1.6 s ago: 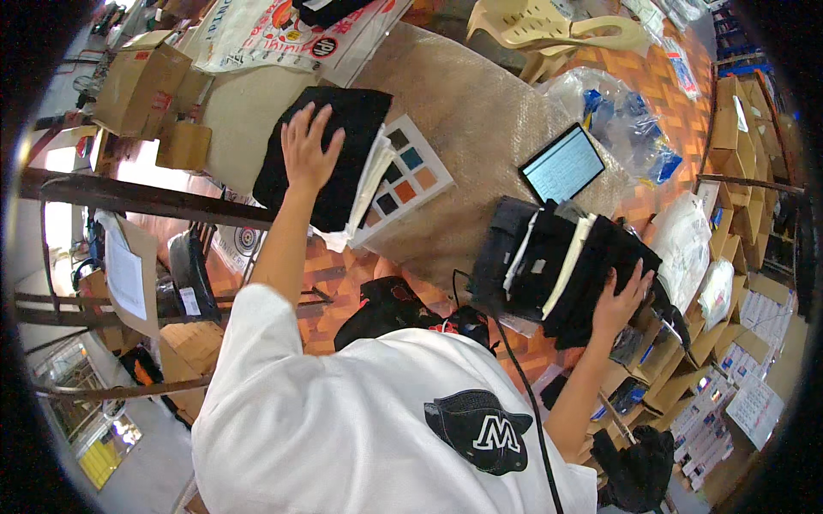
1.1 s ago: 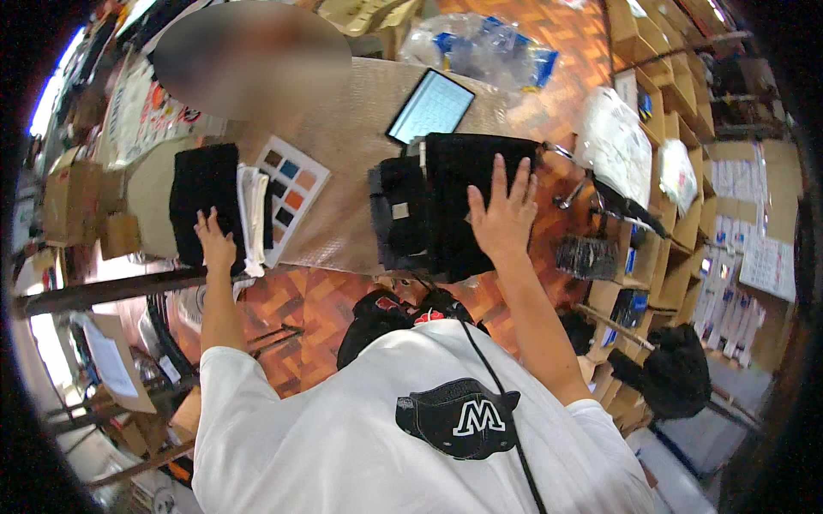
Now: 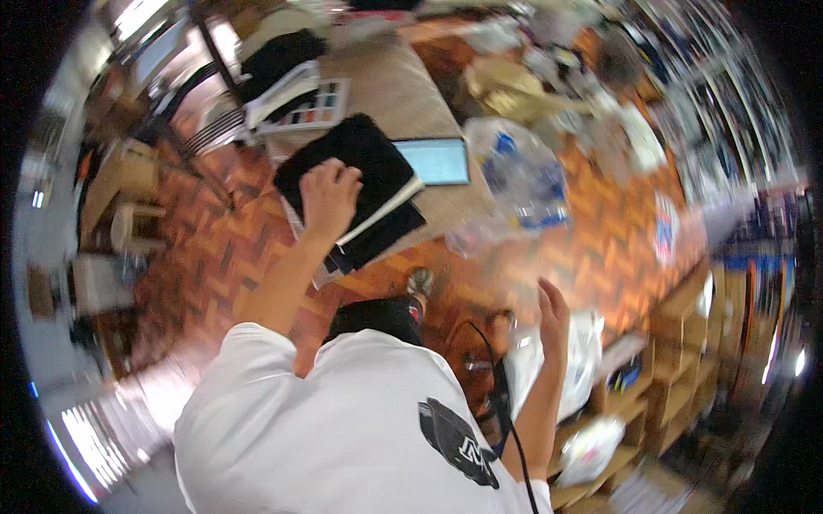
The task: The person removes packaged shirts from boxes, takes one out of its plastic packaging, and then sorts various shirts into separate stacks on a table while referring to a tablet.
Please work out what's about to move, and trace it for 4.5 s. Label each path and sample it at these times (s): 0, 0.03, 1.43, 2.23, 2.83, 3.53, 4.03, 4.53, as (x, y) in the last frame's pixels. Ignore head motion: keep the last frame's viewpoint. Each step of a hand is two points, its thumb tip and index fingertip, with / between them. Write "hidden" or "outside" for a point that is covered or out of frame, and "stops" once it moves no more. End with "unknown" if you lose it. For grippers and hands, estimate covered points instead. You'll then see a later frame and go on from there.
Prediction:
folded black shirt: (347, 177) (346, 178) (209, 67) (252, 52) (263, 48) (277, 43) stops
folded cream shirt: (386, 209) (386, 209) (386, 209) (386, 209) (331, 182) (241, 81) (249, 64) (261, 38)
folded black shirt: hidden hidden (364, 259) (364, 259) (364, 259) (364, 259) (364, 259) (342, 223)
left hand: (355, 186)/(355, 174) (360, 188)/(358, 179) (210, 62)/(197, 68) (294, 59)/(277, 48) (335, 200)/(325, 168) (264, 68)/(255, 68) (366, 174)/(354, 149) (348, 198)/(343, 167)
right hand: (541, 292)/(541, 281) (548, 288)/(547, 277) (390, 190)/(388, 182) (394, 191)/(383, 176) (377, 135)/(371, 147) (374, 175)/(370, 166) (370, 150)/(366, 163) (372, 132)/(361, 159)

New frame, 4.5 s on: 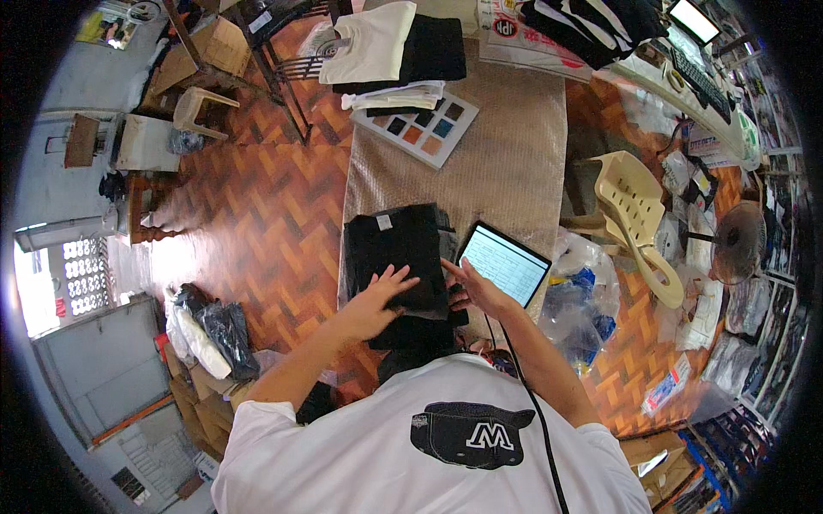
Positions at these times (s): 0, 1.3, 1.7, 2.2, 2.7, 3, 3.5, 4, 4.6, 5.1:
folded black shirt: (399, 261) (356, 54) (364, 45) (378, 31) (378, 31) hidden hidden hidden hidden hidden
folded olive-gray shirt: hidden (406, 270) (406, 270) (408, 261) (311, 4) (365, 40) hidden hidden hidden hidden
folded black shirt: hidden hidden hidden hidden (403, 277) (403, 277) (405, 294) (328, 253) (371, 21) (363, 32)
left hand: (402, 317)/(416, 280) (429, 37)/(403, 16) (417, 332)/(437, 298) (401, 299)/(419, 272) outside (401, 32)/(379, 16) (414, 343)/(428, 304) (308, 262)/(304, 247) (390, 17)/(371, 11) (394, 22)/(370, 6)
right hand: (467, 257)/(442, 260) (450, 277)/(439, 271) (449, 292)/(445, 266) (450, 299)/(456, 264) (444, 315)/(452, 273) (445, 317)/(452, 276) (438, 314)/(445, 266) (430, 311)/(432, 279) (433, 323)/(432, 294) (432, 321)/(431, 290)

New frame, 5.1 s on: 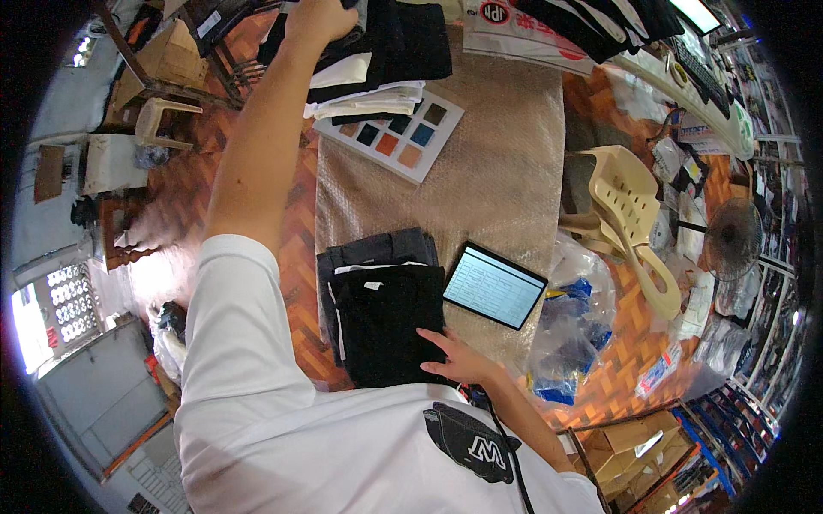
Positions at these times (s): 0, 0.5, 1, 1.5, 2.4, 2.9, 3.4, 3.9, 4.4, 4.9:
folded black shirt: (390, 324) (390, 324) (390, 324) (407, 323) (413, 322) (547, 276) (536, 188) stops
folded white shirt: hidden hidden hidden (358, 356) (358, 356) (358, 356) (358, 356) (440, 246) (481, 163) (440, 167)
left hand: (354, 11)/outside (414, 232)/(405, 184) (398, 382)/(417, 366) (428, 391)/(434, 362) (332, 290)/(328, 284) (398, 349)/(397, 326) (395, 378)/(415, 354) (401, 305)/(443, 241) (418, 350)/(417, 320) (395, 359)/(405, 339)
right hand: (424, 367)/(420, 330) (423, 367)/(422, 326) (440, 375)/(446, 337) (434, 374)/(438, 340) (454, 368)/(462, 356) (560, 270)/(571, 240) (562, 163)/(569, 156) (428, 322)/(442, 255) (528, 171)/(528, 166) (474, 282)/(468, 280)

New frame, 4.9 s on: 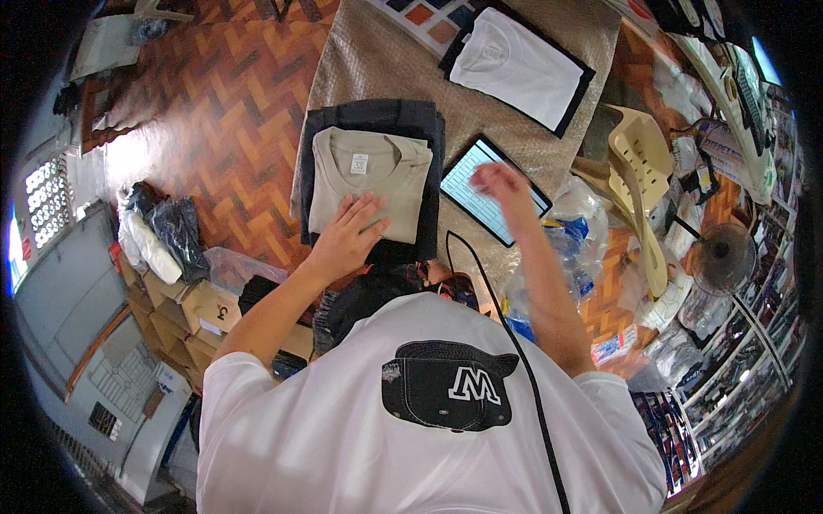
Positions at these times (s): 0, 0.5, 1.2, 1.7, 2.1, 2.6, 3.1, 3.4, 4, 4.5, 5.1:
folded beige shirt: (368, 182) (427, 138) (528, 75) (528, 75) (528, 75) hidden hidden hidden hidden hidden hidden
folded black shirt: hidden (367, 193) (367, 193) (367, 193) (383, 186) (510, 45) (520, 68) (520, 68) hidden hidden hidden
folded charcoal shirt: (375, 116) (375, 116) (375, 116) (375, 116) (375, 116) (375, 116) (375, 116) (377, 140) (516, 53) (520, 66) hidden
folded charcoal shirt: hidden hidden hidden hidden hidden hidden hidden (369, 178) (369, 178) (369, 178) (529, 63)
left hand: (371, 242)/(389, 220) (431, 217)/(432, 160) (364, 268)/(383, 236) (377, 242)/(378, 236) (386, 224)/(382, 192) (436, 154)/(453, 104) (372, 256)/(391, 227) (370, 174)/(374, 153) (432, 223)/(448, 178) (376, 247)/(392, 215) (630, 150)/(607, 78)
right hand: (486, 173)/(477, 170) (416, 188)/(435, 154) (534, 118)/(544, 110) (420, 239)/(431, 214) (398, 255)/(423, 218) (558, 81)/(548, 77) (503, 174)/(491, 175) (391, 244)/(411, 166) (558, 117)/(560, 116) (572, 140)/(576, 137) (594, 87)/(559, 83)

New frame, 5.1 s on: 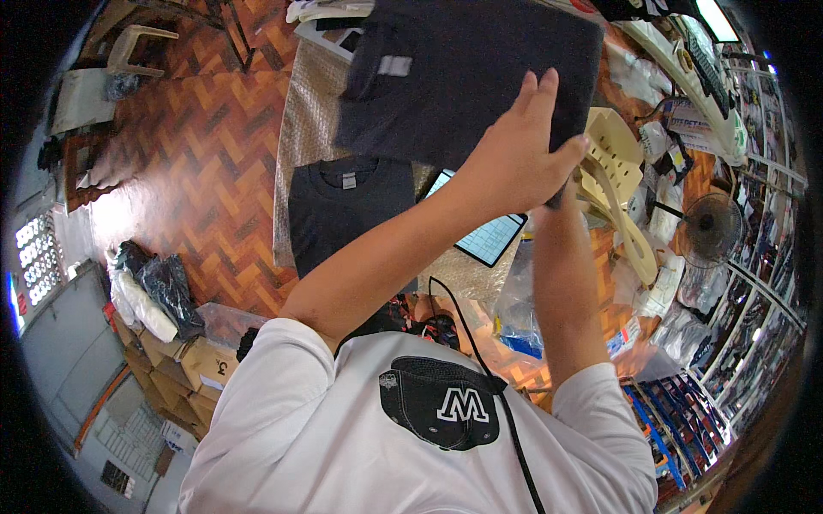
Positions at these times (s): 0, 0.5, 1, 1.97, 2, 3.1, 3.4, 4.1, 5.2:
folded charcoal shirt: (347, 208) (347, 208) (301, 215) (468, 94) (473, 95) (409, 87) (409, 87) (409, 87) hidden
small folded charcoal shirt: hidden hidden (344, 236) (344, 236) (344, 236) (492, 97) (490, 102) hidden hidden
small folded black shirt: hidden hidden hidden hidden hidden (341, 232) (323, 221) (497, 92) hidden
small folded black shirt: hidden hidden hidden hidden hidden hidden (369, 228) (345, 228) (466, 75)
left hand: (576, 142)/(542, 79) (371, 289)/(397, 259) (270, 238)/(262, 217) (356, 272)/(375, 233) (355, 271)/(376, 232) (348, 269)/(363, 230) (328, 239)/(318, 206) (343, 245)/(337, 203) (444, 64)/(390, 40)
right hand: (538, 91)/(506, 96) (522, 129)/(532, 123) (387, 209)/(373, 193) (525, 101)/(544, 95) (529, 105)/(549, 99) (533, 113)/(551, 105) (419, 212)/(420, 182) (523, 93)/(532, 91) (615, 358)/(617, 355)

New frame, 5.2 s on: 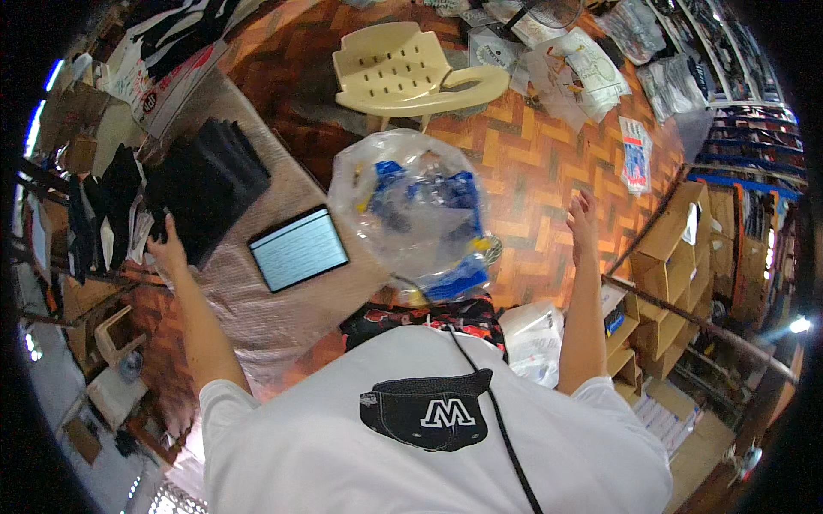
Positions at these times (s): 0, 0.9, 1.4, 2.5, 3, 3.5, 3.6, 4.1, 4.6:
clear plastic bag of wrappers: (411, 212) (425, 209) (406, 206) (408, 170) (408, 170) (408, 170) (408, 170) (408, 170) hidden
silver tablet: (298, 249) (298, 249) (298, 249) (324, 249) (399, 147) outside outside outside outside
left hand: (170, 214)/(153, 231) (412, 247)/(396, 249) (446, 254)/(452, 253) (328, 258)/(309, 252) (498, 167)/(449, 198) outside outside outside outside
right hand: (574, 200)/(581, 193) (519, 243)/(509, 220) (437, 236)/(418, 232) (540, 130)/(523, 135) (558, 44)/(549, 53) outside outside outside outside

